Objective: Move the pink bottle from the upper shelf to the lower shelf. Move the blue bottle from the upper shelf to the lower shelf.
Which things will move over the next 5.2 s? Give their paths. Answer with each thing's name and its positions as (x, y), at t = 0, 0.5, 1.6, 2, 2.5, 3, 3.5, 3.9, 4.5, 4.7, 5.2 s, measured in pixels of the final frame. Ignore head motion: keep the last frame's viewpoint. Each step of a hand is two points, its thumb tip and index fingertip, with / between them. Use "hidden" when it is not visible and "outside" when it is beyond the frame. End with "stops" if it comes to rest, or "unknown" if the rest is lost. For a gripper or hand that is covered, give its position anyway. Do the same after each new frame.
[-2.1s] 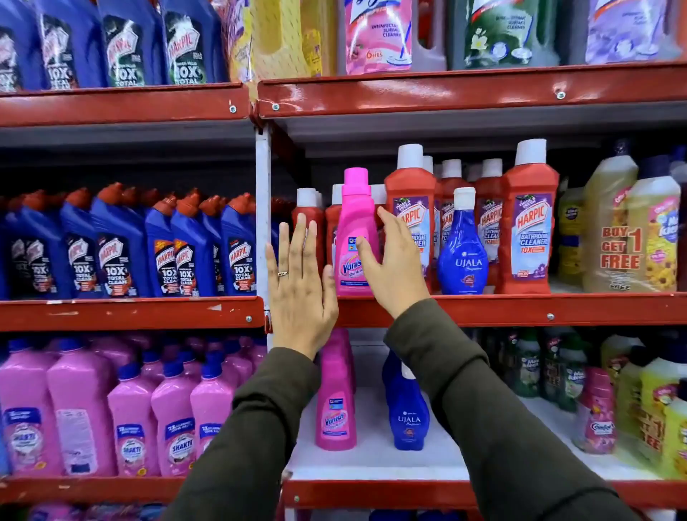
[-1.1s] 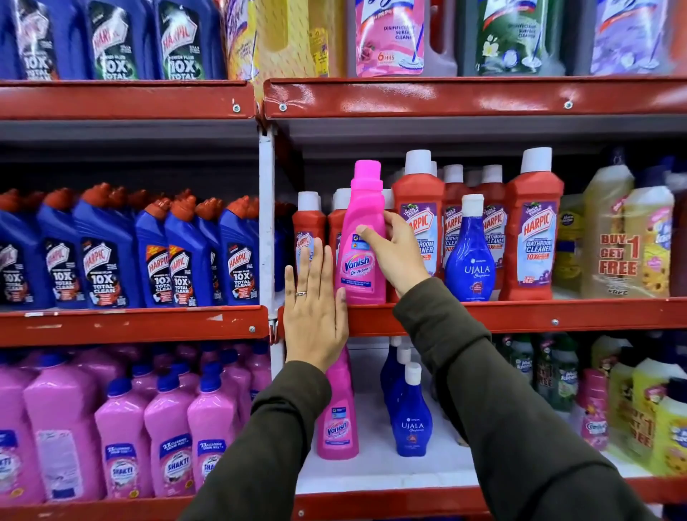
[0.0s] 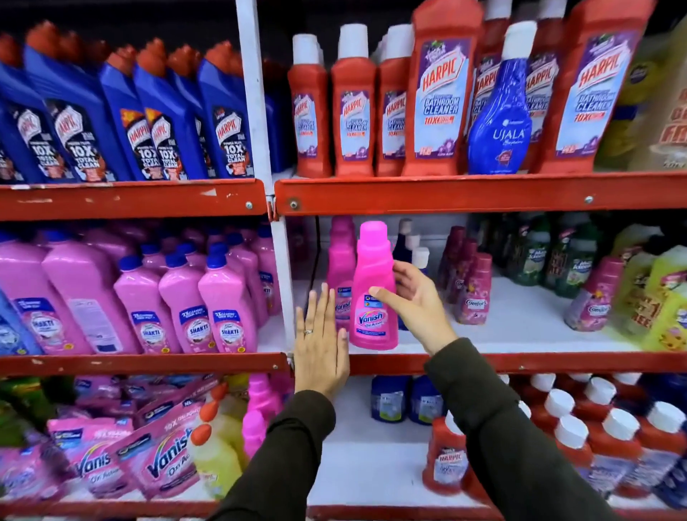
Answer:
pink Vanish bottle: (374, 289) (345, 296) stops
blue Ujala bottle: (505, 111) (505, 111) (505, 111) (503, 111) (503, 107) (506, 116) (451, 281) (426, 306) stops
left hand: (340, 328)/(329, 290) (346, 340)/(323, 306) (422, 208)/(405, 156) (402, 172)/(391, 122) (403, 173)/(392, 125) (403, 177)/(391, 126) (398, 310)/(386, 268) (402, 339)/(386, 303) (408, 334)/(390, 302) stops
right hand: (372, 292)/(382, 268) (345, 303)/(354, 281) (472, 172)/(483, 159) (501, 114)/(528, 88) (508, 113)/(508, 98) (517, 117)/(509, 104) (458, 285)/(459, 264) (431, 316)/(433, 294) (425, 314)/(427, 294) (428, 314)/(432, 292) (549, 286)/(598, 277)

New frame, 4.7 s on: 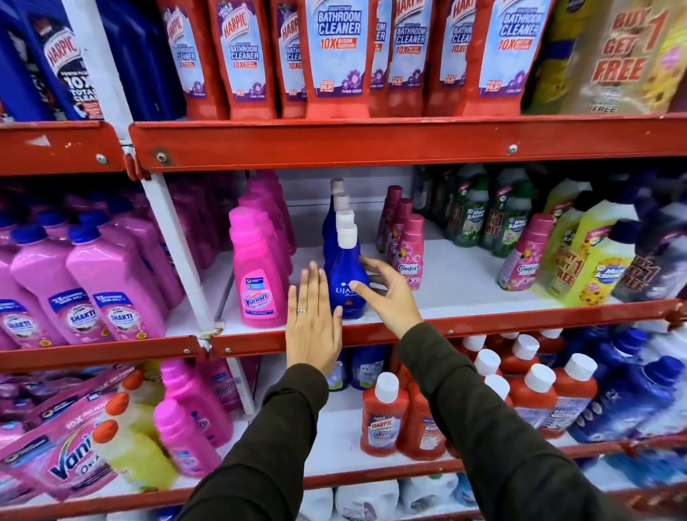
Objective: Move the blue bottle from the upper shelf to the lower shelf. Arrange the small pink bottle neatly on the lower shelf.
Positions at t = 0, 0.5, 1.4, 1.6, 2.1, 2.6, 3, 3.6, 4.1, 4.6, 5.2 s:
small pink Comfort bottle: (525, 254) (525, 254) (477, 251) (440, 265) (414, 273) stops
left hand: (332, 305)/(313, 271) (332, 306)/(313, 272) (331, 305)/(314, 272) (331, 306)/(313, 272) (330, 306)/(315, 271) (334, 307)/(315, 272) (433, 290)/(401, 263) (409, 261)/(414, 269) (341, 283)/(330, 261) (319, 271)/(340, 275) (313, 272)/(313, 273)
right hand: (353, 283)/(359, 259) (479, 247)/(527, 236) (466, 241)/(490, 235) (428, 256)/(453, 247) (400, 269)/(426, 255) (401, 268)/(429, 253) (457, 267)/(434, 268) (448, 266)/(422, 268) (393, 273)/(371, 264) (381, 271)/(358, 271) (379, 280)/(378, 265)

